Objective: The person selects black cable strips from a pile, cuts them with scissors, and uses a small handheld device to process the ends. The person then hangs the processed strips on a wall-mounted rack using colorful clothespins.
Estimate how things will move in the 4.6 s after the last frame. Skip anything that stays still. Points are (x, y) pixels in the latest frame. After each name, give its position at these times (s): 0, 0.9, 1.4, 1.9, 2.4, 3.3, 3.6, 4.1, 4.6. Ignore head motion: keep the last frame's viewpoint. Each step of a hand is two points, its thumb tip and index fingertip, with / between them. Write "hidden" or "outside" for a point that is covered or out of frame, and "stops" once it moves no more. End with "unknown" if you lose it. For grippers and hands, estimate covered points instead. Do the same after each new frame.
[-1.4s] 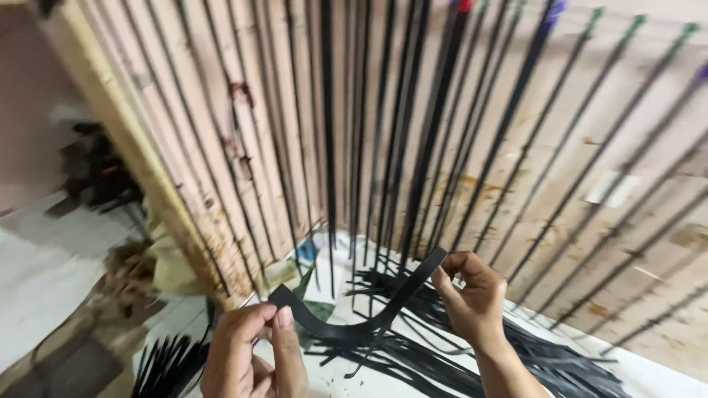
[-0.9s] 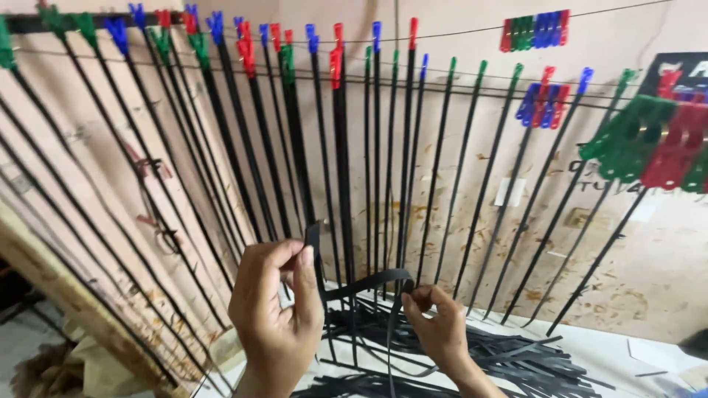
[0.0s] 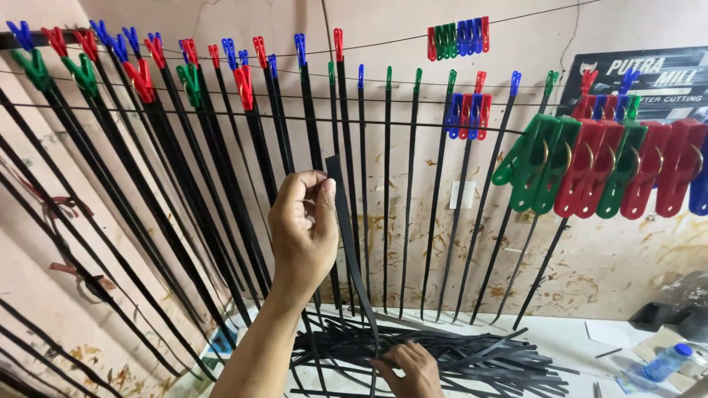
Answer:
long black strip: (356, 276) (355, 204) (364, 169) (388, 132) (418, 118) (421, 111) (420, 111) (418, 104) (397, 155)
small red clothespin: (431, 42) (431, 42) (431, 42) (421, 28) (407, 25) (409, 31) (408, 33) (406, 31) (389, 35)
bunch of small green, blue and red clothespins: (462, 39) (455, 33) (542, 9) (546, 21) stops
left hand: (330, 186)/(331, 186) (373, 159)/(375, 160) (394, 138)/(393, 137) (392, 104)/(394, 104) (399, 81)/(399, 80) (401, 69)/(403, 68) (401, 68)/(403, 68) (392, 96)/(394, 84) (387, 136)/(383, 117)
right hand: (370, 363)/(386, 362) (432, 69)/(427, 17) (512, 55)/outside (415, 46)/(416, 22) (398, 19)/(401, 13) (397, 21)/(399, 22) (397, 26)/(400, 23) (396, 21)/(402, 15) (382, 25)/(386, 18)

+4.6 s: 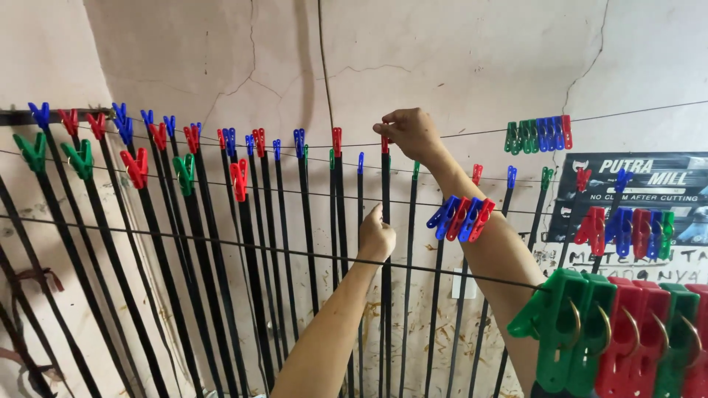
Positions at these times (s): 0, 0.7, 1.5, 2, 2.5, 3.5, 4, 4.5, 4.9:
long black strip: (387, 279) outside stops
small blue clothespin: (444, 217) (444, 217) (408, 219) (350, 218) stops
small red clothespin: (458, 219) (458, 219) (452, 229) (410, 218) (412, 223) (415, 231) stops
small blue clothespin: (470, 220) (470, 220) (468, 226) (426, 219) (450, 229) stops
small red clothespin: (482, 220) (482, 220) (485, 231) (475, 228) (487, 235) (506, 240) stops
large green clothespin: (551, 325) (551, 325) (551, 325) (551, 325) (551, 325) (551, 325) (528, 320) (398, 283) (393, 296)
left hand: (383, 226)/(379, 207) (393, 227)/(383, 205) (415, 239)/(409, 218) (353, 232)/(346, 216) (416, 257)/(387, 230) outside/(471, 290) (525, 386)/(513, 298) (414, 344)/(407, 295) outside
right hand: (380, 127)/(384, 121) (397, 131)/(400, 121) (455, 236)/(458, 233) (411, 238)/(415, 229) (458, 243)/(460, 204) (501, 317)/(513, 313) (568, 346)/(577, 328) (585, 351)/(591, 314) outside/(450, 390)

